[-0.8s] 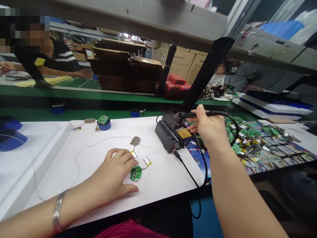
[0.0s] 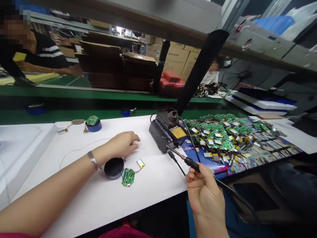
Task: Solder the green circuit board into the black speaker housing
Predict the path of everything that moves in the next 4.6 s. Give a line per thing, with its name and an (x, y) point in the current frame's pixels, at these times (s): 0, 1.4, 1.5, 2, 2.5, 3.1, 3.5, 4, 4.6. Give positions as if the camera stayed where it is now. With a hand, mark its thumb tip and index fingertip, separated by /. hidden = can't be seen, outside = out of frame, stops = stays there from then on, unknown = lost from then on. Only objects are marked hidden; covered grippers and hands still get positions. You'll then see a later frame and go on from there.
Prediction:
black soldering iron: (192, 164) (173, 152) (178, 151) (211, 134) (203, 135) (173, 148) (171, 147) stops
thin solder wire: (67, 155) (71, 151) (72, 150) (75, 149) (74, 150) (70, 150) stops
left hand: (135, 145)/(138, 142) (142, 135)/(143, 139) (142, 135)/(142, 138) (141, 132)/(139, 135) (141, 133)/(139, 135) (138, 135)/(139, 138) stops
right hand: (200, 163)/(199, 165) (179, 147)/(178, 156) (187, 148)/(184, 155) (209, 128)/(209, 133) (210, 133)/(205, 134) (178, 145)/(179, 152) (175, 145)/(176, 151) stops

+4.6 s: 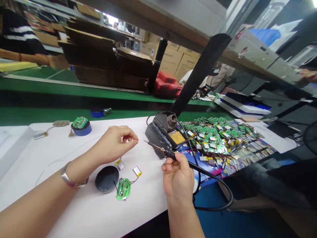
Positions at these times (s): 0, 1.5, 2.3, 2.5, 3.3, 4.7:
black soldering iron: (170, 155) hidden (218, 174) (215, 168) (153, 174) (137, 195)
green circuit board with battery: (123, 189) (125, 190) (127, 165) (114, 170) (116, 166) (116, 177)
thin solder wire: (49, 165) (15, 189) stops
left hand: (137, 141)/(136, 144) (122, 198)/(124, 184) (137, 176)/(126, 168) (126, 163)/(117, 166) (119, 162)/(118, 157) (112, 180)/(115, 182)

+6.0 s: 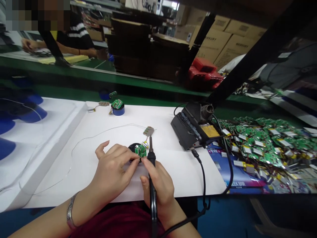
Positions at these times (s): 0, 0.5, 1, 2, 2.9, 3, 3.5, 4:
black soldering iron: (152, 173) (178, 165) (151, 165) (150, 161) (183, 146) (178, 148) (167, 145) (164, 145)
left hand: (136, 155)/(138, 160) (133, 158)/(136, 162) (132, 155)/(133, 158) (132, 152)/(132, 158) (131, 155)/(132, 158) (131, 155)/(131, 158) (132, 155)/(132, 157) (131, 155)/(132, 156)
right hand: (143, 176)/(146, 159) (178, 176)/(176, 151) (139, 168)/(140, 159) (139, 162)/(139, 152) (193, 140)/(183, 138) (181, 139)/(180, 143) (160, 140)/(165, 147) (158, 140)/(162, 145)

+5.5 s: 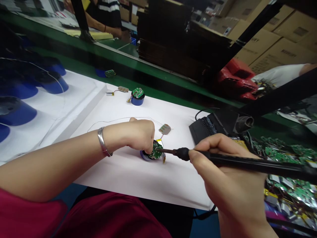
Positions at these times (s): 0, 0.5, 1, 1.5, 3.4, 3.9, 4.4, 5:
black soldering iron: (198, 156) (203, 164) (221, 177) (228, 189) hidden hidden (226, 189) (225, 187)
black and blue speaker housing: (150, 152) (152, 152) (156, 151) (161, 152) (180, 88) (172, 83) stops
green circuit board with battery: (156, 150) (158, 151) (159, 153) (165, 155) (179, 83) (172, 79) stops
left hand: (149, 152)/(148, 152) (149, 151)/(148, 152) (152, 162)/(159, 143) (153, 162)/(165, 145) (175, 95)/(172, 84) (159, 89)/(152, 80) (140, 105)/(142, 87) (174, 135)/(166, 133)
right hand: (189, 148)/(195, 155) (198, 155)/(199, 161) (226, 173)/(225, 176) (235, 189)/(234, 191) unknown

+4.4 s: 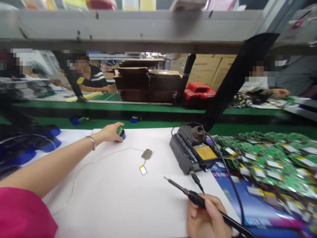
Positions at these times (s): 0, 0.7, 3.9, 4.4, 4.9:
brown-backed green circuit board with battery: (147, 154) (151, 155) (148, 162) stops
blue speaker housing with green board: (120, 134) (119, 136) (146, 120) (143, 120) (143, 120)
left hand: (122, 140)/(123, 125) (153, 159)/(147, 159) (149, 126)/(145, 115) (150, 134)/(148, 125) (111, 130)/(109, 130)

